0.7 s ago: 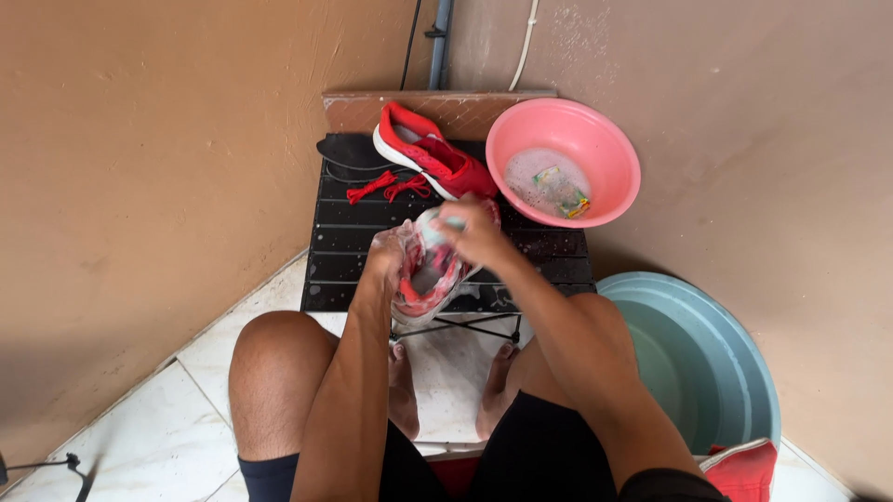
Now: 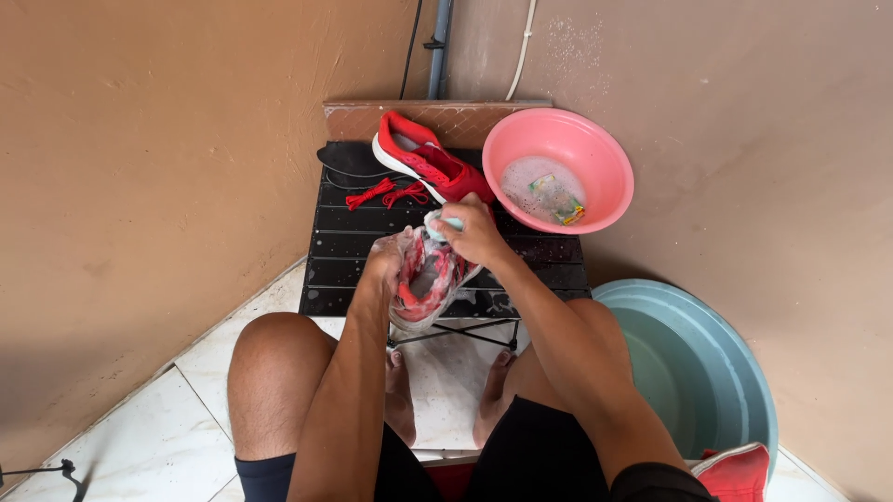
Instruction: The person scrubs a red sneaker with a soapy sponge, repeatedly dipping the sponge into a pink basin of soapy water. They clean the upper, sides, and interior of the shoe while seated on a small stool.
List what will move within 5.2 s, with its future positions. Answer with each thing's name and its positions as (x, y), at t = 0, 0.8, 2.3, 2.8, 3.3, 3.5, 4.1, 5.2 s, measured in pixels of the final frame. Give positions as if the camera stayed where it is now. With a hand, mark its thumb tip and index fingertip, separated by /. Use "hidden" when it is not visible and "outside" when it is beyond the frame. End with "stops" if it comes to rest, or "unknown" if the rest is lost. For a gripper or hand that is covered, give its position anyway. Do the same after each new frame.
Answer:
soapy red sneaker: (435, 268) (435, 269) (422, 250) (418, 251) (427, 245) stops
pale mint scrub brush: (441, 226) (415, 255) (458, 238) (454, 236) (448, 243) (440, 266) (459, 256) (444, 265)
left hand: (417, 228)/(420, 228) (417, 225)/(418, 230) (442, 265)/(431, 280) (443, 259)/(443, 257) (445, 276)/(436, 267) (454, 280)/(449, 270) (428, 251)/(424, 256) (432, 262)/(438, 257)
right hand: (436, 225)/(441, 225) (413, 259)/(422, 259) (448, 224)/(458, 229) (447, 221)/(456, 230) (437, 241)/(451, 253) (434, 247)/(445, 255) (452, 244)/(458, 249) (433, 251)/(440, 256)

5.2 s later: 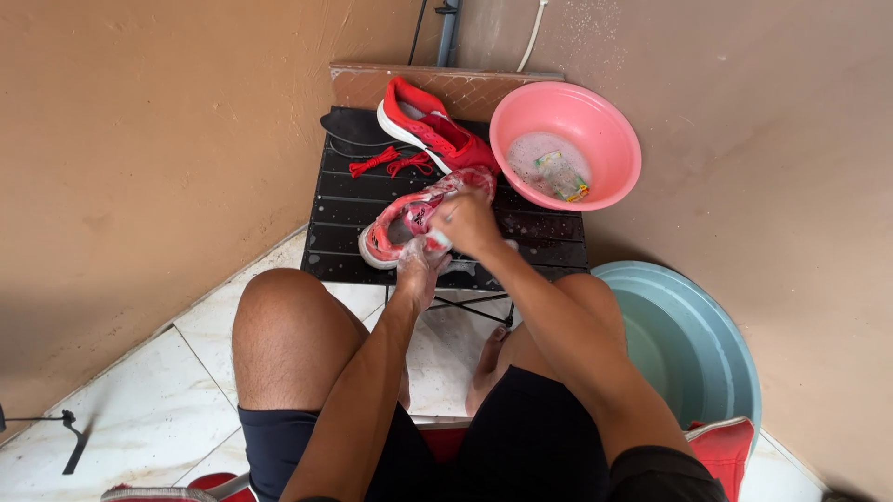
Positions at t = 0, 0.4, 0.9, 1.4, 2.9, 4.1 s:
soapy red sneaker: (424, 220) (428, 220) (431, 217) (431, 227) (521, 263) (521, 263)
pale mint scrub brush: (440, 237) (432, 251) (450, 235) (445, 238) (551, 187) (536, 172)
left hand: (427, 235)/(434, 231) (422, 233)/(432, 227) (432, 228)/(438, 226) (430, 240)/(438, 238) (522, 329)/(544, 251) (598, 322)/(594, 317)
right hand: (429, 222)/(436, 228) (423, 236)/(436, 241) (442, 219)/(451, 226) (439, 216)/(449, 228) (557, 171)/(562, 184) (654, 390)/(657, 361)

